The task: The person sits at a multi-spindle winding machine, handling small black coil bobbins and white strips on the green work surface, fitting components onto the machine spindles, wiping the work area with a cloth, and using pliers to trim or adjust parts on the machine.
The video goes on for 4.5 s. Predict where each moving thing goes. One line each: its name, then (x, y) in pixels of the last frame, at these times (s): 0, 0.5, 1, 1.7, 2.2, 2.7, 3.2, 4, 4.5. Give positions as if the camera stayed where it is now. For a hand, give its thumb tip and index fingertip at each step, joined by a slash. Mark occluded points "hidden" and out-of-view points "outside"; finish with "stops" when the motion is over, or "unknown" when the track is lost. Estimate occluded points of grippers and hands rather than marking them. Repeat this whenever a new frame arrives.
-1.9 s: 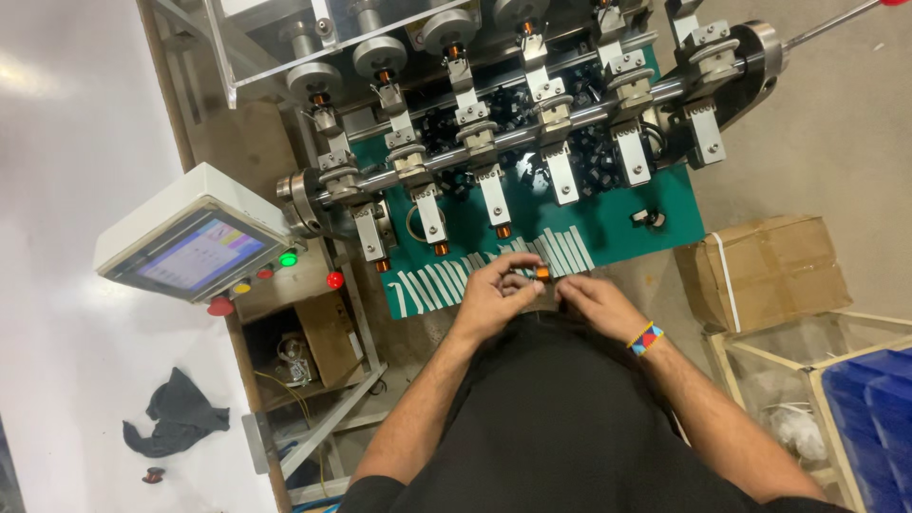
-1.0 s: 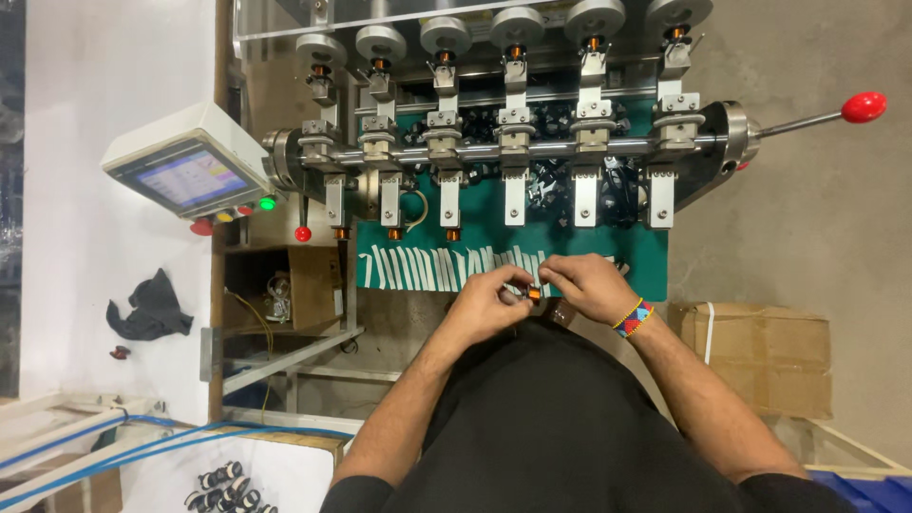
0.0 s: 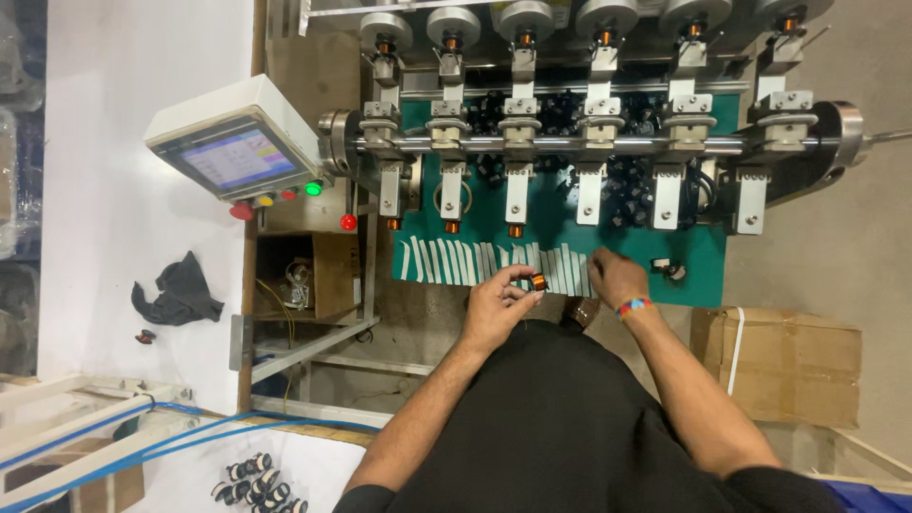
copper-wound bobbin: (536, 282) (542, 287) (549, 291) (601, 297) (620, 289) (647, 250) stops
copper-wound bobbin: (516, 229) (516, 229) (516, 229) (516, 229) (516, 229) (516, 229) (518, 266) (569, 306) (577, 262)
white tape strip: (586, 274) (525, 310) (553, 295) (618, 300) (621, 290) (650, 251) stops
left hand: (537, 299)/(532, 274) (534, 299)/(548, 268) (536, 286)/(548, 277) (595, 313)/(595, 255) (550, 248)/(530, 237) (479, 230)/(478, 226) (507, 277)/(507, 249) (550, 314)/(562, 294) (564, 278)/(556, 254)
right hand: (584, 261)/(587, 259) (550, 283)/(554, 264) (572, 299)/(571, 293) (607, 287)/(606, 281) (616, 290)/(621, 282) (589, 279)/(597, 263) (542, 262)/(530, 284) (577, 279)/(574, 278) (568, 303)/(559, 311)

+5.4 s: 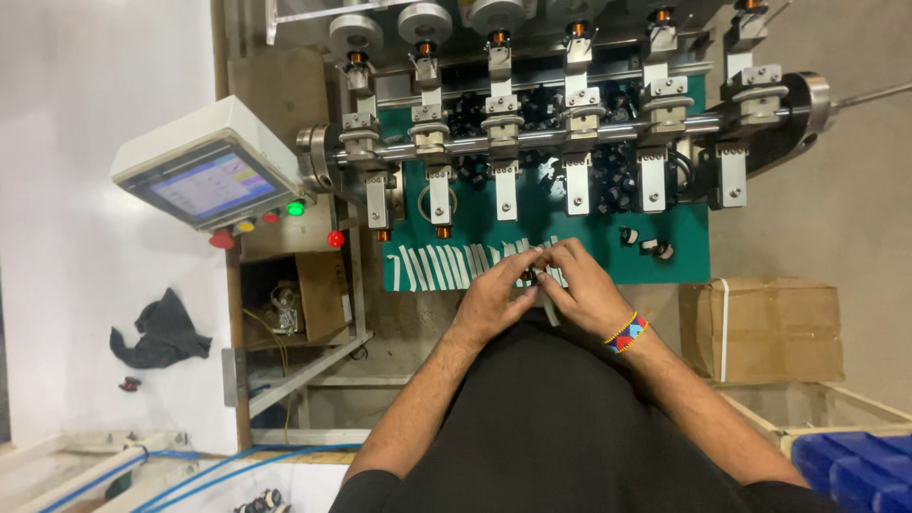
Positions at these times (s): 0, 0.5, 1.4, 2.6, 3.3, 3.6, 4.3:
copper-wound bobbin: (533, 272) (523, 277) (574, 276) (613, 247) stops
copper-wound bobbin: (443, 231) (443, 231) (443, 231) (443, 231) (486, 284) (503, 244) (555, 259)
white tape strip: (547, 304) (530, 291) (577, 275) (615, 248) stops
left hand: (535, 290)/(536, 249) (515, 288)/(521, 265) (573, 292)/(571, 243) (427, 234)/(427, 232) (482, 302)/(494, 268) (510, 259)/(505, 229) (554, 274)/(543, 246)
right hand: (543, 277)/(544, 260) (545, 308)/(547, 307) (582, 267)/(583, 262) (513, 257)/(514, 238) (515, 265)/(514, 299) (537, 285)/(530, 301) (560, 297)/(556, 304)

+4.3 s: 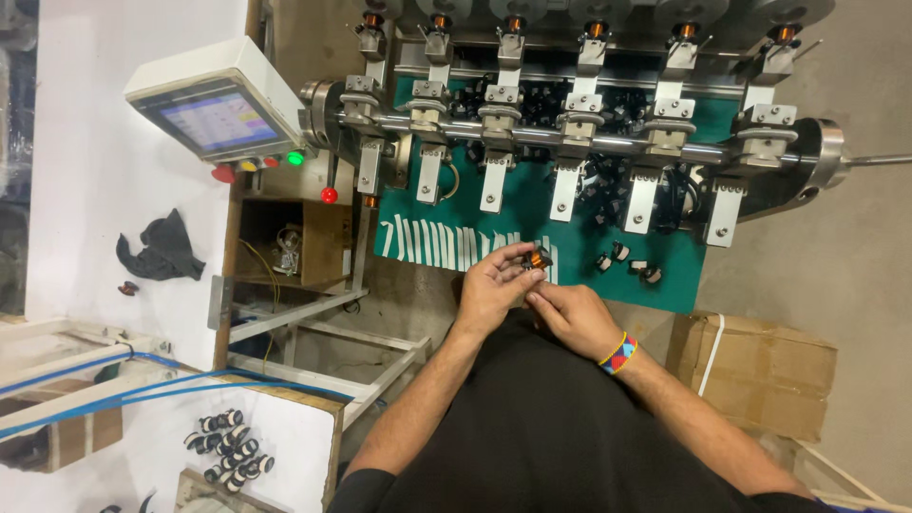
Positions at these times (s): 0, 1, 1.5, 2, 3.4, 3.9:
copper-wound bobbin: (536, 259) (507, 260) (499, 266) (508, 258) (606, 266) (606, 266)
white tape strip: (554, 264) (523, 267) (505, 280) (511, 258) (608, 268) (608, 268)
left hand: (534, 274)/(531, 244) (499, 280)/(511, 244) (486, 273)/(501, 257) (495, 277)/(507, 234) (354, 191)/(357, 191) (397, 240)/(399, 231)
right hand: (536, 298)/(531, 303) (509, 262)/(513, 243) (515, 296)/(514, 290) (532, 263)/(538, 252) (526, 266)/(532, 255) (406, 205)/(400, 223)

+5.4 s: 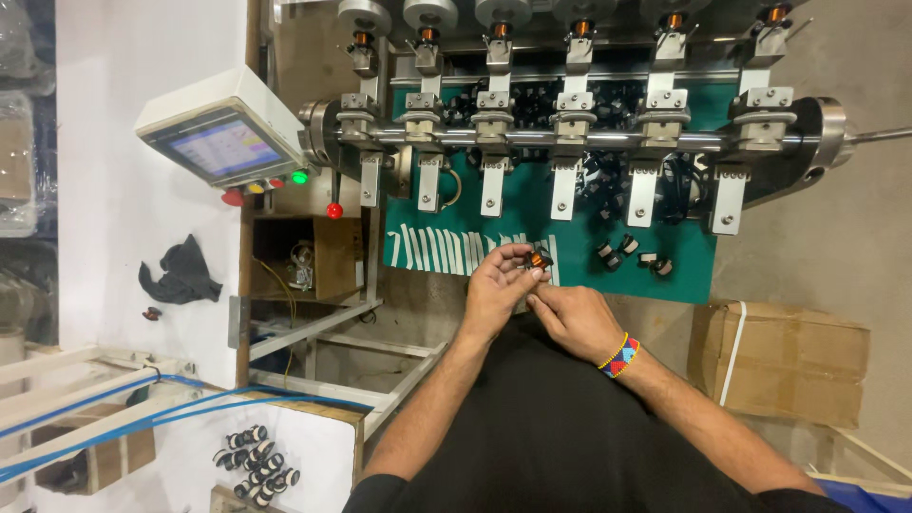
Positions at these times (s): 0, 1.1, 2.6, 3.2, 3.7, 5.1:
copper-wound bobbin: (537, 259) (471, 263) (574, 281) (595, 290) (642, 267) hidden
white tape strip: (554, 258) (491, 292) (576, 281) (593, 290) (642, 267) hidden
left hand: (534, 274)/(528, 250) (488, 277)/(487, 249) (559, 302)/(563, 249) (589, 293)/(591, 294) (598, 220)/(597, 171) (540, 186)/(561, 186)
right hand: (532, 301)/(544, 309) (503, 294)/(508, 282) (591, 282)/(588, 269) (598, 309)/(600, 287) (627, 268)/(648, 277) (603, 377)/(608, 380)

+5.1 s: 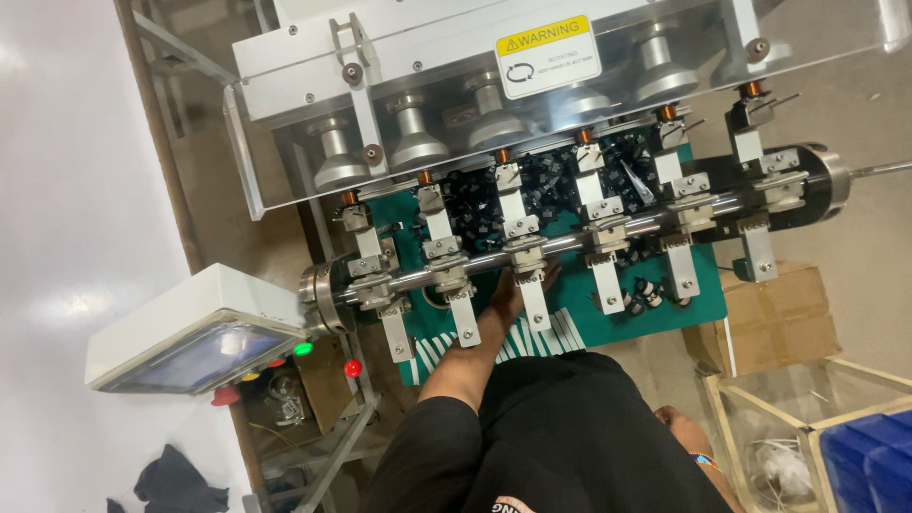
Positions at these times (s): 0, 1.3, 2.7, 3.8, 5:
empty black bobbin: hidden (605, 326) (742, 288) stops
empty black bobbin: hidden hidden (626, 331) (653, 319) hidden
empty black bobbin: hidden (556, 347) (590, 353) (607, 360) (536, 372)
left hand: (524, 250)/(543, 243) (581, 310)/(586, 300) (595, 319)/(589, 304) (602, 308)/(605, 322) (536, 330)/(540, 322)
right hand: (647, 410)/(651, 409) (585, 325)/(583, 305) (686, 270)/(668, 270) (628, 311)/(618, 295) (586, 301)/(579, 292)

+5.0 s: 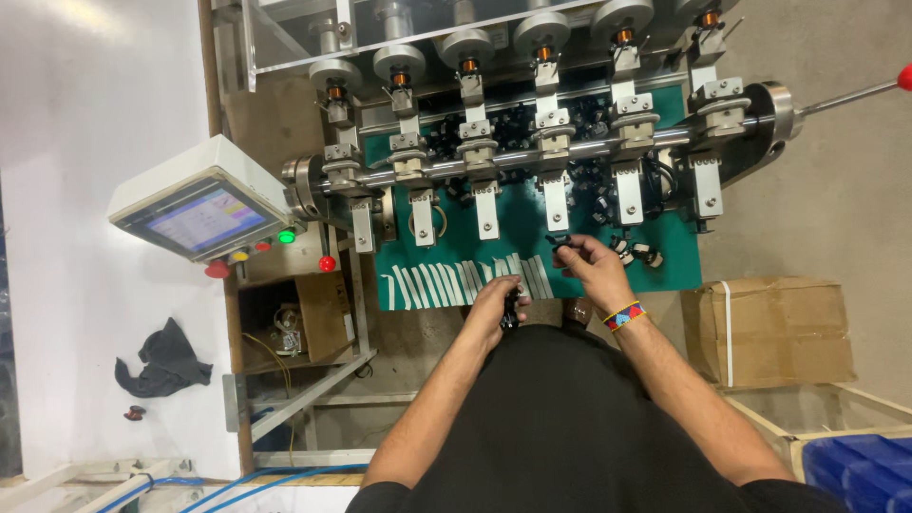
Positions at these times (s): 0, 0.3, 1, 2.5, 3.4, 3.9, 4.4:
empty black bobbin: hidden (508, 290) (506, 252) (521, 245) stops
empty black bobbin: hidden hidden (475, 312) (455, 265) (457, 252) stops
empty black bobbin: (509, 316) (501, 321) hidden (434, 290) (419, 285) (412, 260) (399, 262)
left hand: (514, 275)/(522, 272) (513, 284)/(510, 274) (480, 290)/(485, 287) (430, 269)/(440, 269) (410, 274)/(417, 273) (377, 272)/(401, 273) (386, 267)/(397, 263)
right hand: (563, 250)/(560, 243) (565, 236)/(561, 239) (509, 262)/(507, 255) (464, 271)/(462, 262) (416, 293)/(414, 273) (418, 261)/(414, 264) (409, 257)/(404, 258)

